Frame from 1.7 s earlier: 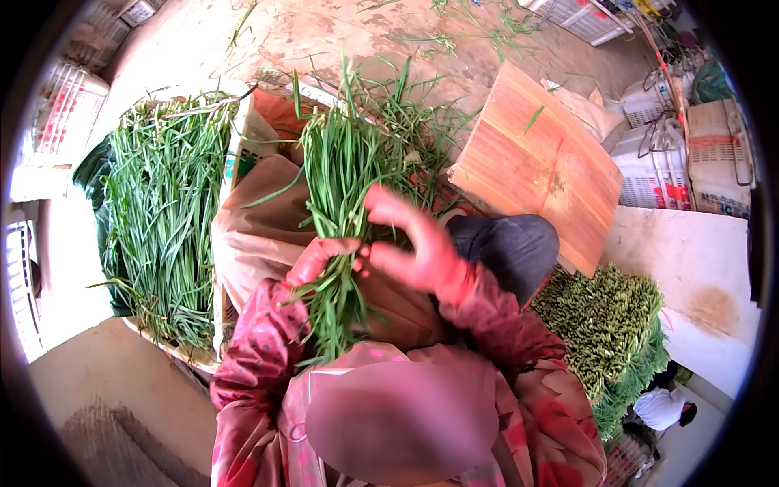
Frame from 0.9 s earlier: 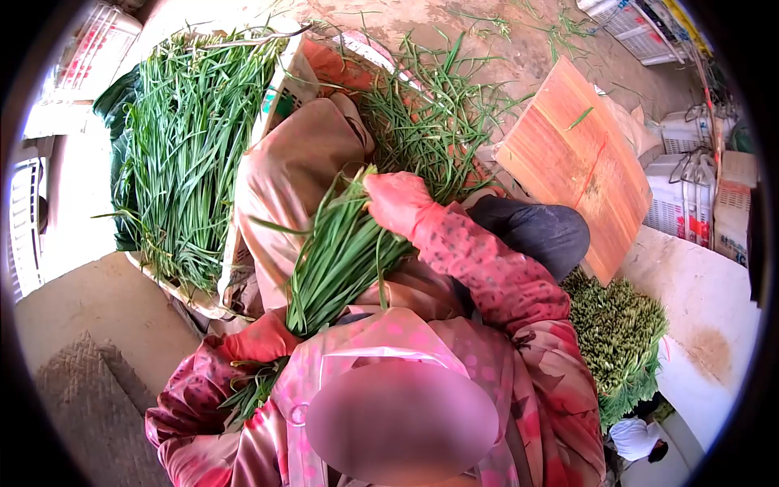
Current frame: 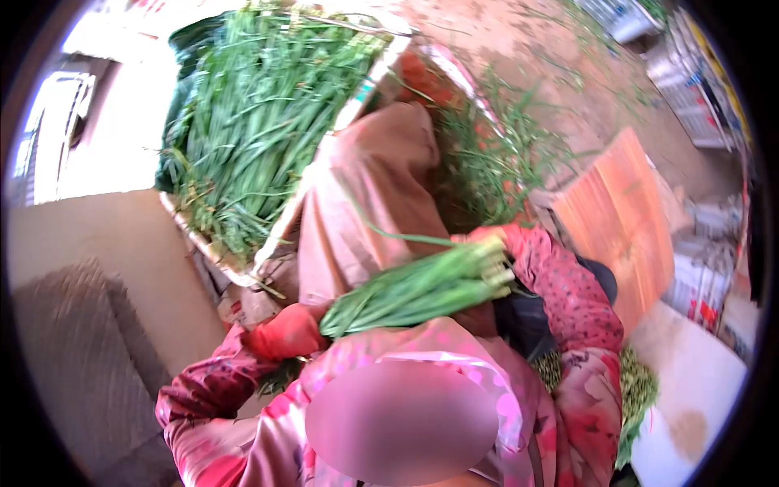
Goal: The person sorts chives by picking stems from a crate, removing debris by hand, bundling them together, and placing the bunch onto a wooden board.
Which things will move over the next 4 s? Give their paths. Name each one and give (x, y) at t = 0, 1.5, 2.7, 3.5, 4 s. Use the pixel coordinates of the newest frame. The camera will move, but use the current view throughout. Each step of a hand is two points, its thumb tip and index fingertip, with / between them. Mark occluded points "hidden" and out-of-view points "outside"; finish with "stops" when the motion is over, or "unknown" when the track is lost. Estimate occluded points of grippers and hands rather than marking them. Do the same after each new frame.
bunch of green chives: (408, 292) (367, 197) (385, 212) (399, 221) (397, 234)
left hand: (337, 345)/(349, 305) (318, 280)/(316, 278) (331, 279)/(335, 257) (330, 278)/(341, 252) (326, 281)/(341, 253)
right hand: (460, 233)/(452, 260) (500, 163)/(490, 165) (544, 156)/(525, 157) (444, 113)/(431, 129) (407, 184)/(402, 172)

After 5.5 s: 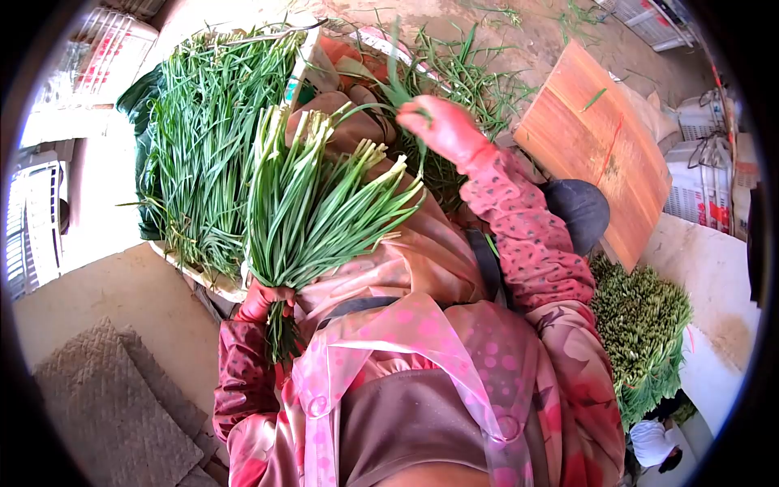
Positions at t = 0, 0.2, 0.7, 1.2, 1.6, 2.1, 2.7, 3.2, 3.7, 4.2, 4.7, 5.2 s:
bunch of green chives: (310, 213) (309, 218) (320, 205) (332, 193) (335, 194) (317, 194) (326, 192) (328, 189) (313, 205) (306, 210) (304, 209) (315, 205)
left hand: (290, 295)/(291, 291) (288, 295)/(290, 285) (295, 286)/(296, 274) (297, 264)/(290, 243) (298, 265)/(288, 241) (292, 264)/(293, 255) (291, 265)/(291, 258) (288, 267)/(289, 256) (284, 280)/(287, 273) (294, 288)/(292, 286) (293, 287)/(294, 282) (302, 286)/(303, 276)
right hand: (398, 121)/(410, 111) (342, 183)/(356, 159) (387, 96)/(385, 109) (400, 132)/(396, 127) (385, 127)/(381, 139) (358, 131)/(357, 154) (358, 58)/(359, 61) (340, 94)/(350, 97) (425, 123)/(423, 130) (407, 185)/(407, 184) (351, 168)/(362, 158) (385, 173)/(376, 155)

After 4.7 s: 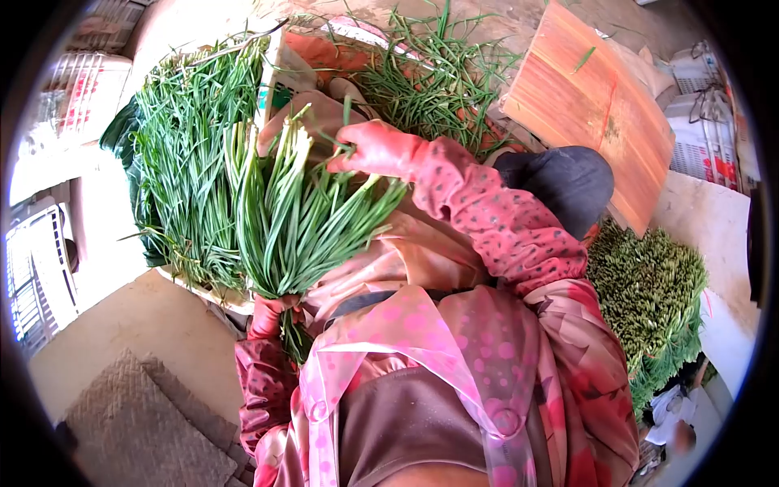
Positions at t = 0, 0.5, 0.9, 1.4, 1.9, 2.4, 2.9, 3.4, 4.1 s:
bunch of green chives: (296, 217) (306, 211) (309, 209) (318, 210) (336, 215) (335, 232) (328, 180) (328, 131) (357, 215)
left hand: (296, 297)/(297, 290) (305, 293)/(305, 283) (305, 294)/(300, 279) (303, 296)/(294, 264) (300, 293)/(296, 269) (277, 287)/(278, 271) (261, 229)/(257, 218) (237, 233)/(235, 186) (269, 218)/(243, 172)
right hand: (333, 170)/(344, 157) (368, 170)/(355, 153) (372, 148)/(371, 145) (311, 110)/(302, 114) (303, 139)/(307, 121) (341, 189)/(327, 183) (462, 120)/(466, 125) (369, 134)/(349, 144) (364, 112)/(322, 133)

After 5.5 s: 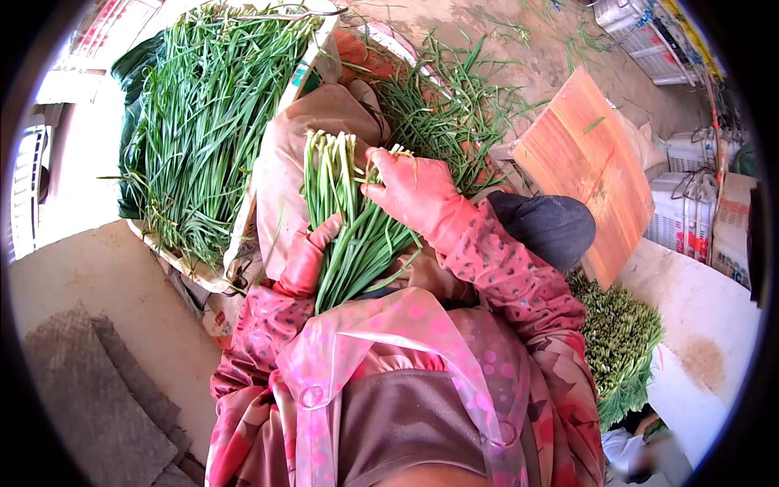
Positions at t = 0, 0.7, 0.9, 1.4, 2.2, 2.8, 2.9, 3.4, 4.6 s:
bunch of green chives: (353, 229) (368, 223) (360, 228) (378, 227) (349, 224) (356, 226) (355, 223) (351, 222) (346, 224)
left hand: (338, 216)/(347, 207) (349, 217)/(359, 217) (350, 219)/(361, 215) (358, 232)/(369, 221) (335, 225)/(347, 214) (341, 229)/(352, 226) (335, 228)/(343, 224) (342, 226)/(346, 215) (310, 229)/(328, 222)
right hand: (366, 187)/(382, 166) (399, 134)/(408, 125) (375, 191)/(388, 189) (399, 171)/(405, 148) (407, 168)/(411, 157) (459, 127)/(459, 131) (479, 114)/(483, 117) (372, 194)/(381, 211) (534, 132)/(511, 130)

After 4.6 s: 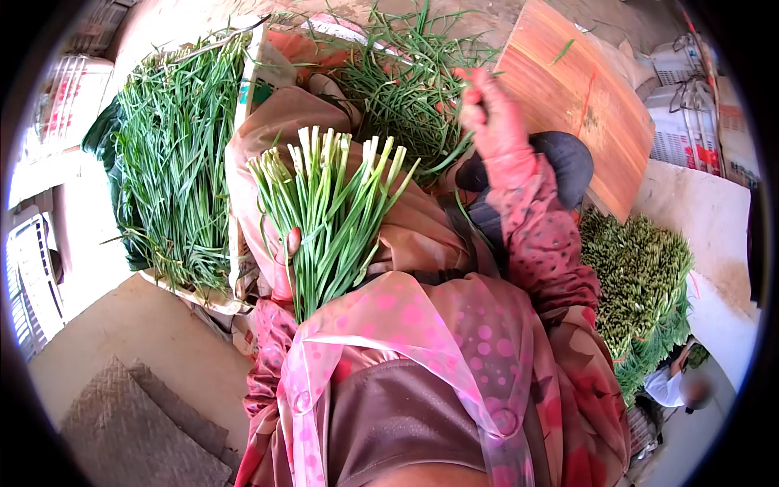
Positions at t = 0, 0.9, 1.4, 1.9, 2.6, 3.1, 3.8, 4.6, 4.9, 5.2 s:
bunch of green chives: (326, 219) (331, 221) (336, 218) (333, 222) (334, 220) (336, 215) (330, 217) (343, 210) stops
left hand: (291, 234)/(309, 222) (297, 231)/(319, 221) (311, 228)/(334, 225) (307, 234)/(325, 223) (316, 236)/(324, 224) (333, 233)/(336, 215) (308, 220)/(322, 210) (329, 225)/(336, 209) (326, 232)/(330, 214) (314, 231)/(321, 212)
right hand: (484, 70)/(459, 76) (421, 100)/(420, 86) (395, 144)/(401, 145) (363, 169)/(360, 158) (408, 99)/(417, 96) (382, 101)/(380, 73) (346, 134)/(330, 132) (305, 125)/(302, 82) (357, 78)/(363, 83) (412, 167)/(405, 154)

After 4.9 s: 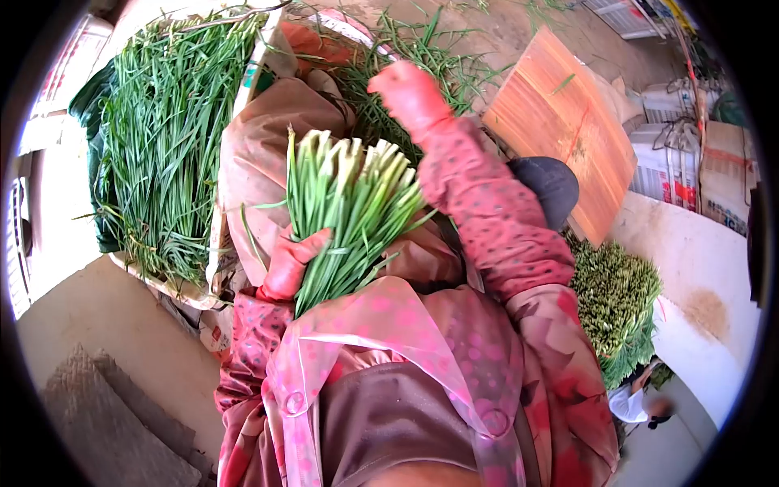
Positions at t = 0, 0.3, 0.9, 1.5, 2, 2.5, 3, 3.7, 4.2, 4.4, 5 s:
bunch of green chives: (344, 219) (338, 217) (317, 220) (328, 219) (324, 221) (326, 221) (317, 220) (316, 220) (317, 219) stops
left hand: (324, 233)/(327, 214) (311, 230)/(316, 212) (284, 234)/(313, 223) (296, 231)/(326, 221) (308, 231)/(326, 222) (308, 229)/(328, 225) (291, 228)/(314, 218) (288, 227)/(311, 216) (287, 229)/(310, 219) stops
right hand: (374, 81)/(377, 87) (419, 177)/(407, 164) (370, 188)/(361, 168) (425, 84)/(419, 88) (335, 173)/(339, 163) (369, 106)/(375, 108) (358, 158)/(362, 138) (367, 163)/(369, 153) (367, 171)/(366, 167) (423, 79)/(416, 82) (381, 103)/(371, 101)

